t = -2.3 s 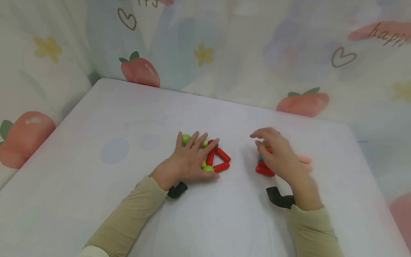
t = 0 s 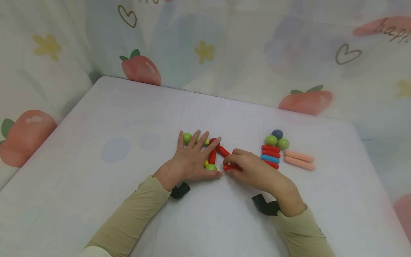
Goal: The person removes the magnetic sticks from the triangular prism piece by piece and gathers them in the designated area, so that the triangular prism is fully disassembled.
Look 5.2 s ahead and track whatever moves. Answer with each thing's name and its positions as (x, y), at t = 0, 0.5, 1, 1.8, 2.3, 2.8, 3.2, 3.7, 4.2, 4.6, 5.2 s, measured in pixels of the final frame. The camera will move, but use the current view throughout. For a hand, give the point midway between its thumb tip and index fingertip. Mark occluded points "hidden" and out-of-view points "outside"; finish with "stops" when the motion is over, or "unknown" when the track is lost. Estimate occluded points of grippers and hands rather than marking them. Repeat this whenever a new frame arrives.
short red magnetic stick: (231, 167) (256, 160) (265, 167) (263, 173) (266, 175) (270, 177) stops
short red magnetic stick: (223, 152) (223, 152) (223, 152) (223, 152) (223, 152) (224, 152) (223, 152) (223, 152) (227, 153) (233, 155) (253, 158)
right hand: (233, 170) (258, 164) (266, 171) (265, 174) (259, 168) (231, 168) (228, 164) (229, 163) (234, 160) (239, 159) (256, 160)

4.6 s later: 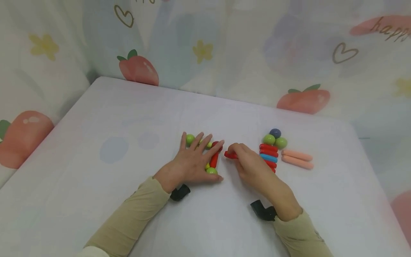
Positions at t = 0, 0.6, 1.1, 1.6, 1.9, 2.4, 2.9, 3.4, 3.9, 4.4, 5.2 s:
short red magnetic stick: (231, 155) (251, 157) (263, 161) (259, 172) (255, 176) (253, 179) (254, 179) hidden hidden hidden hidden
green magnetic ball: (211, 171) (211, 171) (211, 171) (211, 171) (211, 171) (211, 171) (212, 173) (219, 180) (230, 170) (231, 170) (234, 174)
short red magnetic stick: (214, 160) (214, 160) (214, 160) (214, 160) (214, 160) (214, 160) (215, 161) (215, 165) (222, 158) (223, 159) (225, 162)
long yellow magnetic stick: (207, 166) (207, 166) (207, 166) (207, 166) (207, 166) (207, 166) (208, 167) (208, 171) (216, 167) (217, 168) (219, 169)
right hand: (237, 158) (254, 160) (267, 165) (260, 174) (259, 178) (256, 182) (258, 178) (250, 172) (234, 174) (233, 174) (234, 177)

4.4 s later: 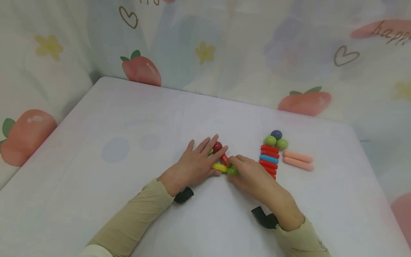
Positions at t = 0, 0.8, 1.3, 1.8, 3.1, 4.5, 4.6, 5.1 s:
green magnetic ball: (232, 171) (235, 175) (236, 175) (253, 156) (286, 133) (291, 136) stops
right hand: (234, 174) (235, 178) (237, 178) (253, 160) (290, 132) (296, 135) stops

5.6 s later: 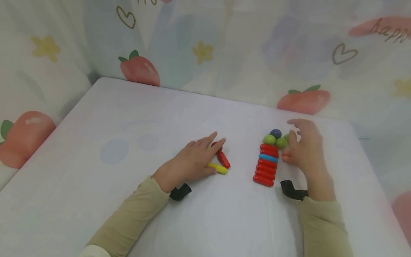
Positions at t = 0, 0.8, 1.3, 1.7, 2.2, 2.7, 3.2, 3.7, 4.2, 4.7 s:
short red magnetic stick: (223, 159) (225, 158) (223, 156) (222, 154) (227, 158) (242, 153) (265, 159) (265, 170) (257, 182) (257, 186)
right hand: (295, 125) (234, 156) (227, 161) (228, 162) (233, 163) (248, 155) (268, 160) (267, 172) (260, 185) (258, 185)

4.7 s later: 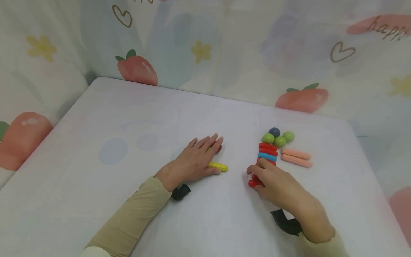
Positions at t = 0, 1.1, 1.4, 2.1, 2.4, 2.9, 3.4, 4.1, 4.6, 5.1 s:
long yellow magnetic stick: (218, 166) (217, 169) (215, 168) (217, 162) (219, 160) (217, 164) (230, 157) (265, 152) (288, 155) (294, 162)
dark red magnetic ball: (219, 148) (220, 150) (219, 149) (226, 144) stops
right hand: (257, 184) (223, 171) (223, 171) (228, 166) (228, 165) (228, 168) (243, 161) (272, 156) (292, 160) (301, 165)

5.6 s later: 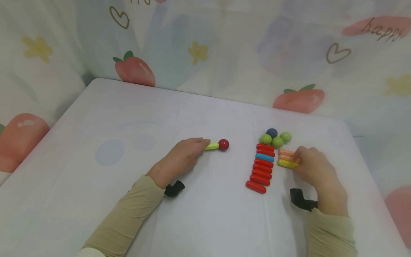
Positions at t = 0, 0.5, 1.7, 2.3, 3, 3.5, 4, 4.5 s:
dark red magnetic ball: (223, 145) (224, 146) (228, 163) (228, 164) (228, 166) (226, 167) (229, 163) (229, 163)
long lime magnetic stick: (212, 146) (212, 147) (218, 160) stops
left hand: (212, 148) (213, 149) (219, 154) (220, 156) (220, 156) (221, 157) (221, 157) (220, 161)
right hand: (300, 165) (291, 158) (232, 166) (232, 165) (232, 168) (231, 169) (234, 167) (233, 167)

